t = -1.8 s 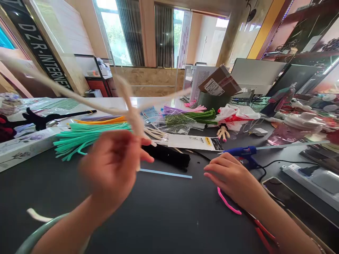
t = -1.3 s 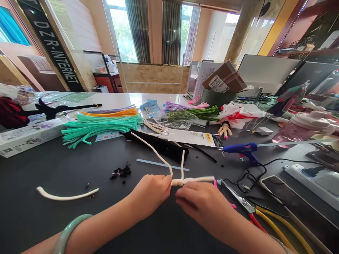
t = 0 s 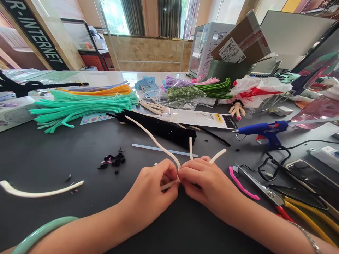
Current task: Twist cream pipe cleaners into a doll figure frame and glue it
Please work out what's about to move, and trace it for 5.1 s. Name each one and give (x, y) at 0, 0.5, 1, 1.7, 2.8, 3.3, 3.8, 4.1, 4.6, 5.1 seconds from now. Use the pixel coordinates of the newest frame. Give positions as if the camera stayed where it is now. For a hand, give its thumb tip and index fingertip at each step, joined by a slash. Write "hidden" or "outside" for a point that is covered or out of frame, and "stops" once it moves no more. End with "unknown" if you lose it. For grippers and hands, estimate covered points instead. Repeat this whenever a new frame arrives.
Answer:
cream pipe cleaner doll frame: (183, 177) (183, 179) (183, 188) (185, 184) (186, 187) (184, 186) (185, 183) stops
left hand: (176, 184)/(175, 185) (180, 181)/(177, 187) (177, 196)/(182, 210) (183, 189)/(188, 196) (183, 196)/(191, 202) (186, 191)/(189, 198) (188, 189)/(189, 196) (187, 186)/(188, 193) (185, 188)/(184, 190) (184, 185)/(184, 185)
right hand: (183, 178)/(180, 187) (185, 180)/(181, 190) (188, 190)/(183, 202) (191, 185)/(189, 196) (187, 186)/(187, 193) (186, 185)/(186, 195) (190, 183)/(188, 193) (189, 181)/(188, 192) (193, 183)/(189, 192) (190, 179)/(183, 187)

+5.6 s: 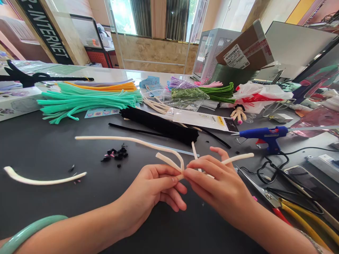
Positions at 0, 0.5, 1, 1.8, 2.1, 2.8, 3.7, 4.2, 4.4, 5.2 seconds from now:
left hand: (184, 179)/(185, 180) (183, 179)/(186, 181) (183, 178)/(186, 179) (184, 180)/(186, 182) (186, 179)/(187, 180) (190, 181)/(190, 185) (185, 175)/(184, 182) stops
right hand: (191, 175)/(183, 178) (190, 173)/(183, 179) (191, 172)/(187, 179) (189, 175)/(185, 182) (187, 176)/(186, 183) (187, 180)/(187, 188) unknown

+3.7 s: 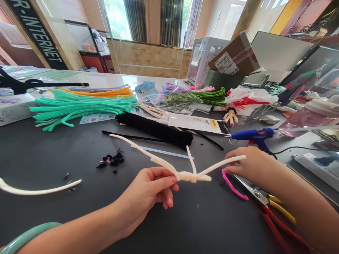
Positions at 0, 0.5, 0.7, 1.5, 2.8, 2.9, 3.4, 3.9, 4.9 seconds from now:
cream pipe cleaner doll frame: (185, 176) (186, 177) (186, 177) (186, 177) (186, 176) (186, 177) (186, 177) (186, 178) (179, 198)
small whitish dried glue scrap: hidden hidden hidden (206, 158) (214, 155) stops
left hand: (180, 179)/(178, 185) (180, 180)/(180, 184) (179, 179)/(179, 184) (178, 178)/(179, 184) (179, 180)/(179, 184) (178, 180)/(179, 184) (179, 179)/(178, 184) (179, 181)/(179, 185) (183, 213)/(189, 213)

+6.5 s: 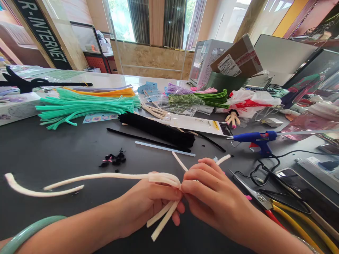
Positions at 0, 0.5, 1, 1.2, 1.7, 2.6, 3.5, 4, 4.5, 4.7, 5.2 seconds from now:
cream pipe cleaner doll frame: (182, 190) (181, 188) (181, 188) (182, 188) (182, 189) (185, 188) (185, 188) (186, 190) (187, 187) stops
left hand: (183, 199)/(182, 204) (185, 199)/(183, 203) (184, 200)/(182, 203) (186, 196)/(183, 200) (186, 194)/(179, 197) (189, 195)/(175, 187) (189, 196)/(186, 206) (195, 203)/(186, 211) (193, 197)/(187, 202) (194, 196)/(186, 201) (193, 197)/(186, 200)
right hand: (186, 191)/(182, 197) (187, 196)/(182, 201) (187, 194)/(180, 199) (188, 192)/(181, 198) (187, 189)/(182, 194) (190, 185)/(187, 197) (190, 189)/(188, 199) (184, 191)/(190, 201) (188, 184)/(188, 198) (188, 181)/(189, 195) (189, 179)/(192, 194)

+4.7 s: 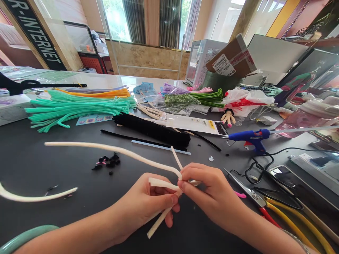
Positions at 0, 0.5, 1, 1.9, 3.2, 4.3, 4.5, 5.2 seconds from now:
cream pipe cleaner doll frame: (180, 188) (181, 188) (180, 190) (179, 191) (176, 194) (177, 198) stops
left hand: (186, 197)/(178, 202) (186, 198)/(179, 201) (187, 199)/(180, 200) (183, 195)/(174, 198) (180, 195)/(172, 210) (176, 201)/(171, 210) (177, 203)/(171, 208) (170, 200)/(171, 203)
right hand: (181, 182)/(182, 196) (182, 180)/(185, 195) (181, 183)/(184, 197) (178, 186)/(182, 200) (179, 190)/(180, 205) (179, 193)/(180, 210) (179, 193)/(182, 211) (181, 192)/(188, 212)

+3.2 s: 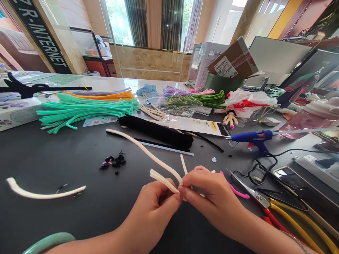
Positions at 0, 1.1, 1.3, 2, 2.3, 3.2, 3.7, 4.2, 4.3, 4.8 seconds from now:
cream pipe cleaner doll frame: (181, 192) (182, 196) (183, 197) (183, 199) (182, 199) (180, 204) (180, 206) (180, 210) (180, 209) (187, 192)
left hand: (186, 193)/(178, 207) (181, 199)/(177, 207) (182, 200)/(176, 205) (176, 198)/(177, 201) (176, 198)/(173, 201) (174, 204)/(173, 209) (173, 208)/(168, 209) (169, 207)/(165, 207) (172, 205)/(169, 205) (181, 190)/(175, 203)
right hand: (184, 188)/(185, 203) (184, 191)/(186, 207) (185, 191)/(188, 208) (186, 190)/(194, 210) (186, 191)/(194, 210) (184, 196)/(189, 216) (184, 198)/(187, 217) (185, 201)/(183, 219) (185, 198)/(186, 217) (186, 180)/(191, 196)

